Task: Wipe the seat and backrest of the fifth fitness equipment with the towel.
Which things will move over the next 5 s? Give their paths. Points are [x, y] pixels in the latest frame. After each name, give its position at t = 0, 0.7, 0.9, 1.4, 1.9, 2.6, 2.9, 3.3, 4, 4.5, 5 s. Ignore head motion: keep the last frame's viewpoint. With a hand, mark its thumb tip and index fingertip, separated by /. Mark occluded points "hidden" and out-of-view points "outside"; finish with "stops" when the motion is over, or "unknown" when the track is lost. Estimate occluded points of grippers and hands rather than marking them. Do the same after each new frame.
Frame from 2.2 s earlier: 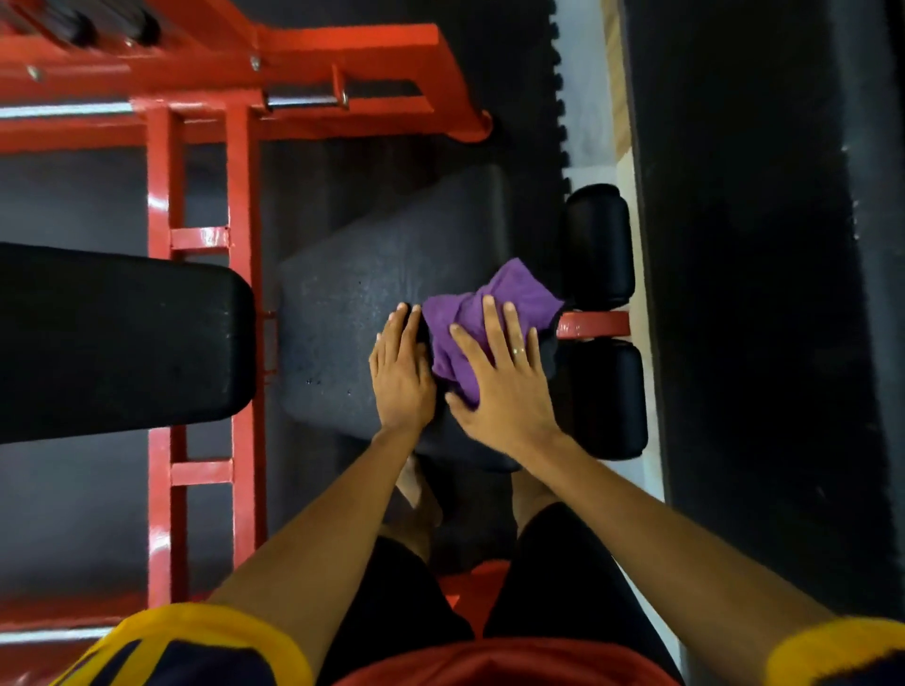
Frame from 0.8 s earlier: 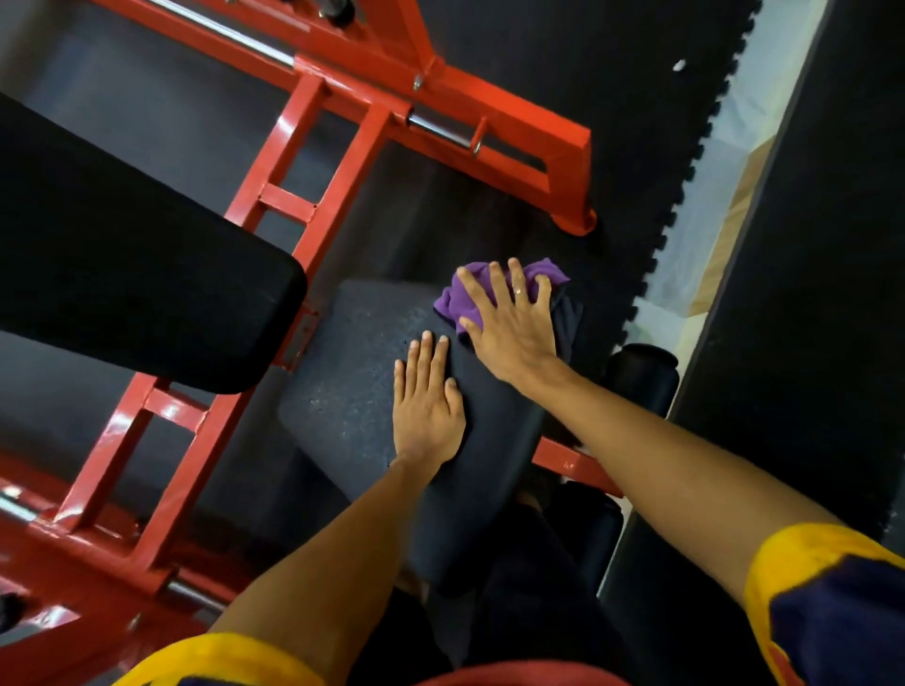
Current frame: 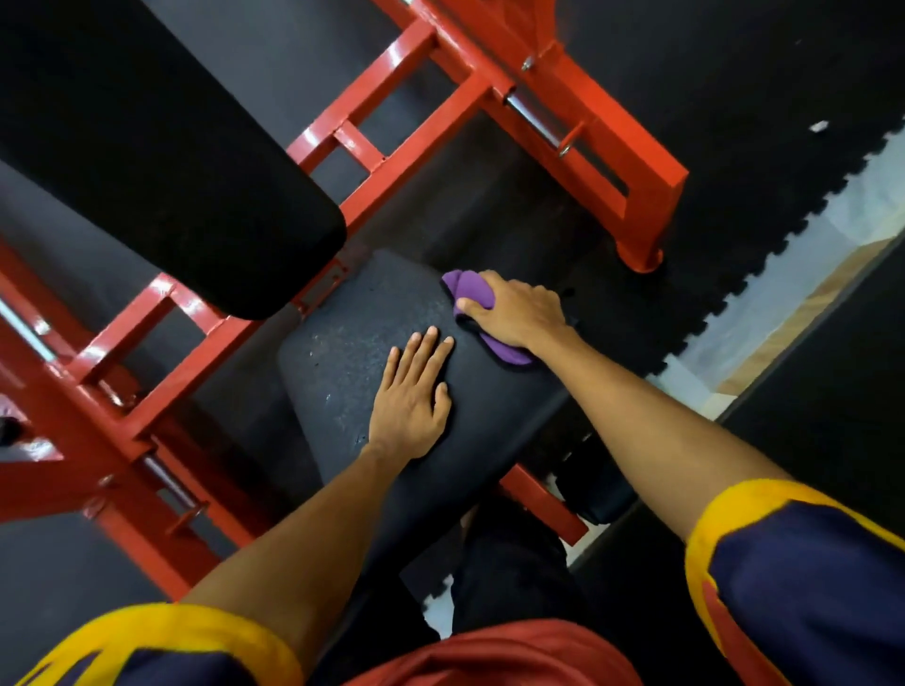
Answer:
purple and black towel: [489, 314] [503, 324] [470, 307] [443, 320] [412, 351] [377, 453] [350, 407] [353, 481] [312, 448] [312, 439] [319, 424]
left hand: [440, 383]/[443, 339] [405, 341]/[397, 315] [392, 360]/[379, 327] [375, 372]/[359, 343] [345, 417]/[318, 396] [338, 477]/[319, 478] [327, 501]/[341, 500] [332, 539]/[338, 530] [330, 538]/[356, 528] [339, 500]/[323, 514] [308, 480]/[308, 476]
right hand: [460, 301]/[483, 277] [489, 321]/[504, 281] [438, 337]/[435, 302] [408, 357]/[407, 313] [378, 384]/[375, 337] [377, 492]/[347, 459] [348, 435]/[321, 409] [362, 516]/[321, 504] [299, 504]/[314, 476] [304, 485]/[288, 454] [316, 458]/[294, 429]

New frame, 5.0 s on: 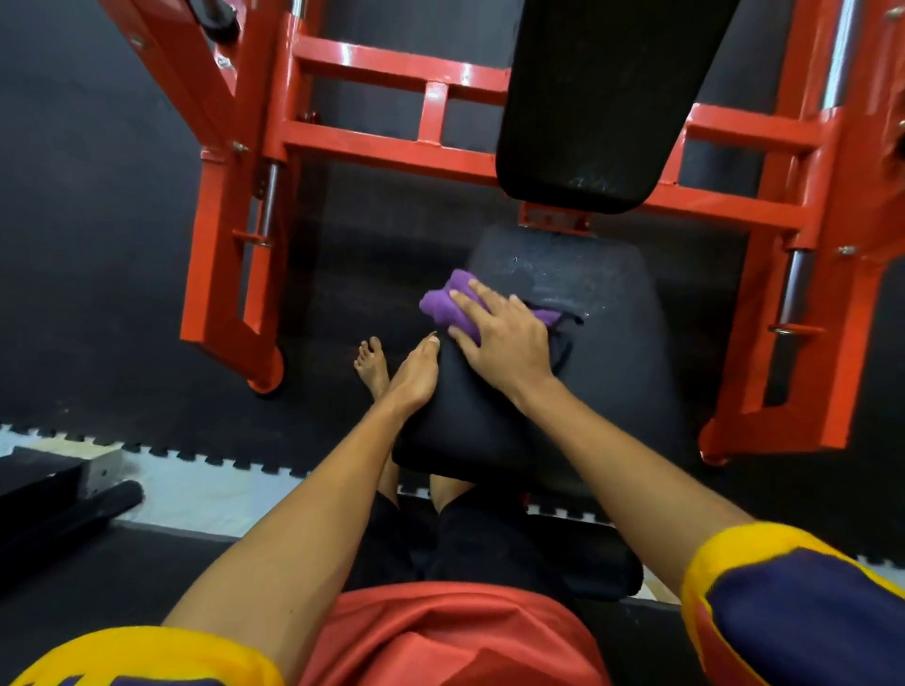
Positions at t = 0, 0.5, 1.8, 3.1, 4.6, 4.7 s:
purple and black towel: [484, 311] [497, 283] [546, 234] [553, 272] [627, 260] [636, 261]
left hand: [431, 336]/[419, 329] [451, 302]/[449, 292] [478, 251]/[463, 245] [481, 256]/[465, 247] [585, 261]/[575, 229] [586, 262]/[576, 229]
right hand: [455, 330]/[462, 293] [474, 302]/[462, 263] [522, 215]/[529, 205] [517, 284]/[525, 252] [606, 238]/[607, 224] [636, 238]/[646, 239]

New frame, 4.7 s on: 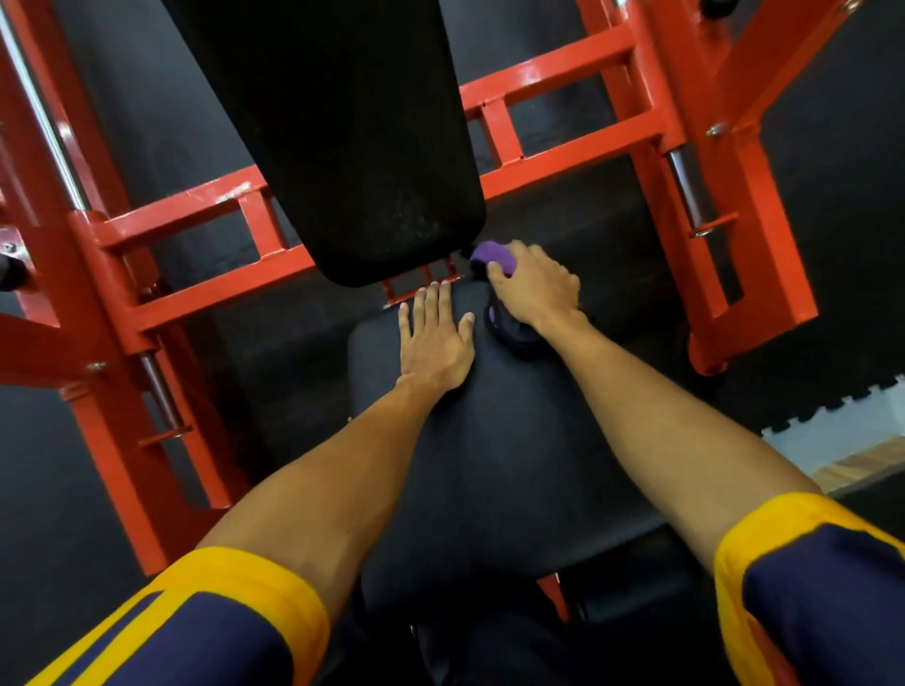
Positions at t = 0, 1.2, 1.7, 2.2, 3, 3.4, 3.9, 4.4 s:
purple and black towel: [512, 283] [552, 331] [540, 319] [492, 335] [429, 358] [334, 439] [166, 490] outside
left hand: [464, 314]/[439, 283] [465, 314]/[440, 284] [464, 316]/[442, 285] [414, 356]/[390, 321] [351, 408]/[359, 407] [276, 415]/[321, 413] [104, 480]/[137, 423] outside
right hand: [496, 266]/[510, 255] [536, 315]/[562, 301] [493, 343]/[511, 298] [449, 363]/[449, 313] [395, 374]/[401, 324] [292, 461]/[322, 403] [197, 464]/[181, 399] outside

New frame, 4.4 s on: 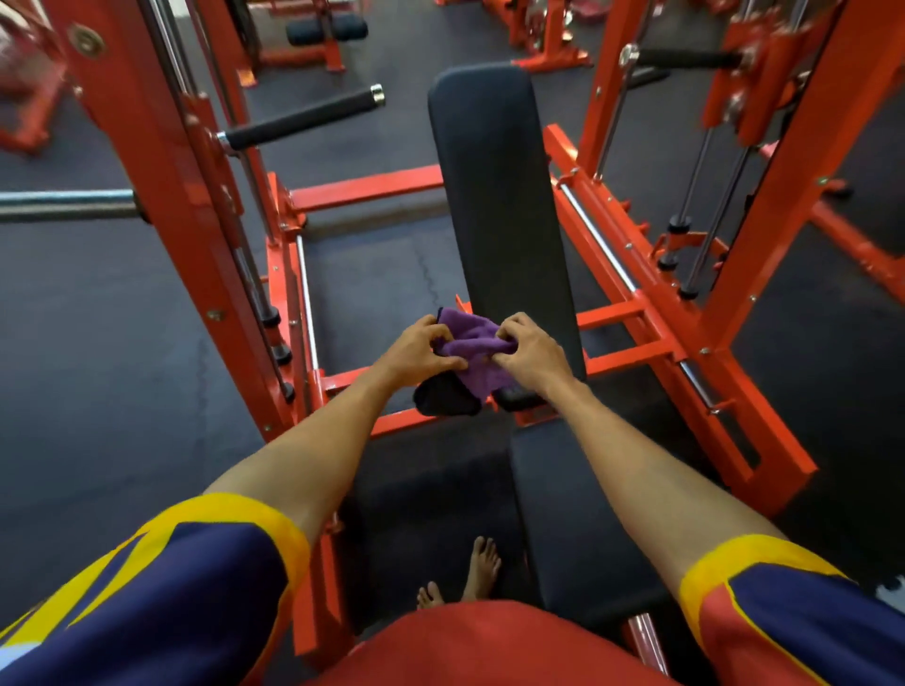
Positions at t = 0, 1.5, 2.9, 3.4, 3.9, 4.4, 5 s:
purple and black towel: [470, 356] [471, 128] [501, 77] [509, 84] [519, 82] [509, 72] [519, 76]
left hand: [463, 365]/[449, 353] [454, 102]/[449, 110] [431, 86]/[432, 82] [429, 88]/[430, 84] [460, 73]/[463, 70] [470, 64]/[468, 73] [471, 66]/[469, 73]
right hand: [489, 357]/[499, 348] [479, 120]/[492, 91] [468, 66]/[476, 51] [486, 83]/[493, 57] [487, 91]/[504, 61] [490, 54]/[501, 52] [501, 55]/[524, 57]

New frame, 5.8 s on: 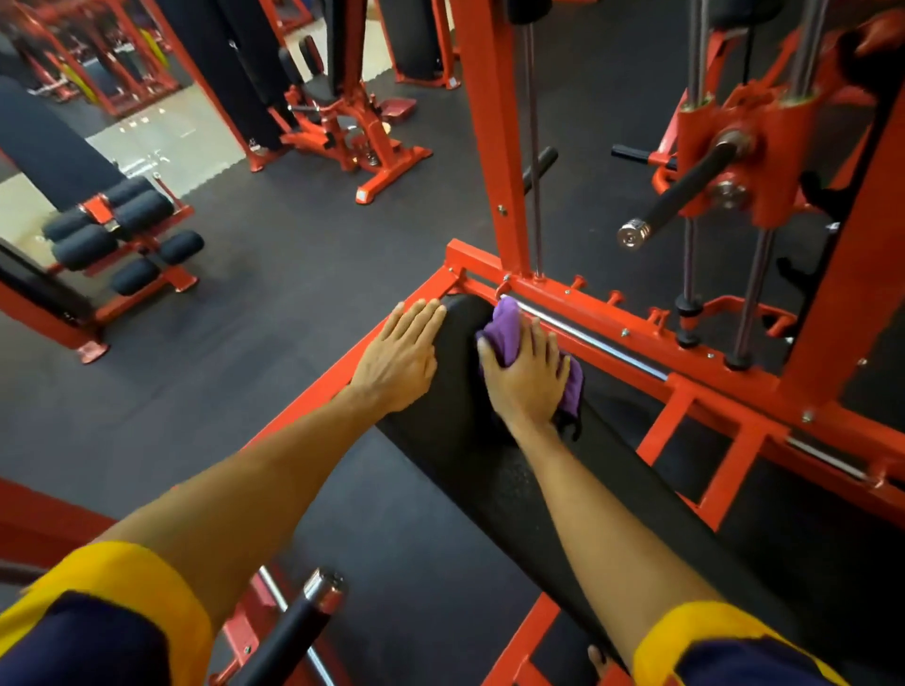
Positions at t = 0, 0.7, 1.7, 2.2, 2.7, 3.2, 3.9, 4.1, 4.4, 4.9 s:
purple and black towel: [527, 359] [488, 421] [508, 490] [554, 447] [589, 415] [612, 416] [597, 420] [568, 463] [605, 477] [606, 512]
left hand: [428, 350]/[435, 310] [441, 352]/[455, 315] [434, 390]/[444, 351] [455, 389]/[463, 356] [504, 391]/[504, 351] [509, 389]/[513, 340] [508, 388]/[510, 344] [503, 400]/[507, 358] [502, 422]/[513, 383] [532, 454]/[538, 414]
right hand: [482, 343]/[525, 317] [435, 449]/[458, 390] [461, 527]/[475, 463] [499, 451]/[546, 406] [547, 402]/[582, 368] [573, 406]/[589, 381] [568, 396]/[597, 385] [512, 476]/[544, 432] [559, 461]/[605, 442] [552, 499]/[592, 472]

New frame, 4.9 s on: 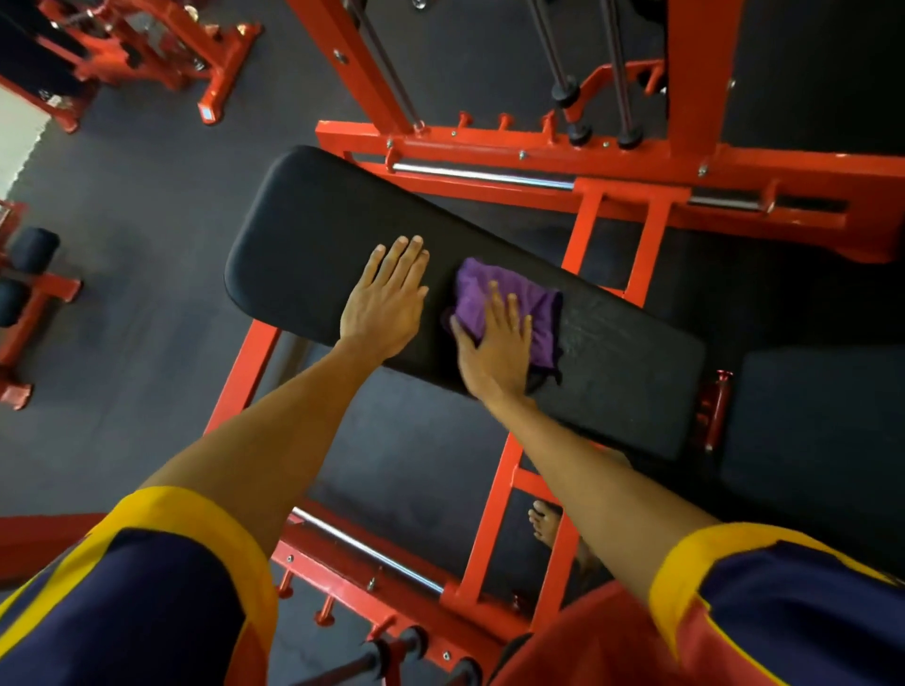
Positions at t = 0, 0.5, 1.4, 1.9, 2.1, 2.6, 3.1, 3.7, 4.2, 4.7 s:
purple and black towel: [506, 313] [473, 359] [500, 310] [507, 308] [549, 298] [573, 286] [571, 269] [595, 286] [595, 338] [593, 386]
left hand: [422, 288]/[416, 249] [420, 286]/[417, 247] [417, 288]/[416, 250] [422, 294]/[422, 252] [442, 287]/[425, 254] [499, 274]/[490, 239] [514, 281]/[504, 238] [514, 281]/[505, 236] [513, 279]/[506, 237] [509, 343]/[520, 297]
right hand: [454, 321]/[486, 284] [425, 390]/[428, 334] [459, 315]/[487, 265] [468, 319]/[474, 267] [516, 313]/[537, 258] [536, 294]/[556, 246] [528, 264]/[537, 243] [556, 274]/[572, 263] [548, 343]/[577, 307] [549, 403]/[573, 356]

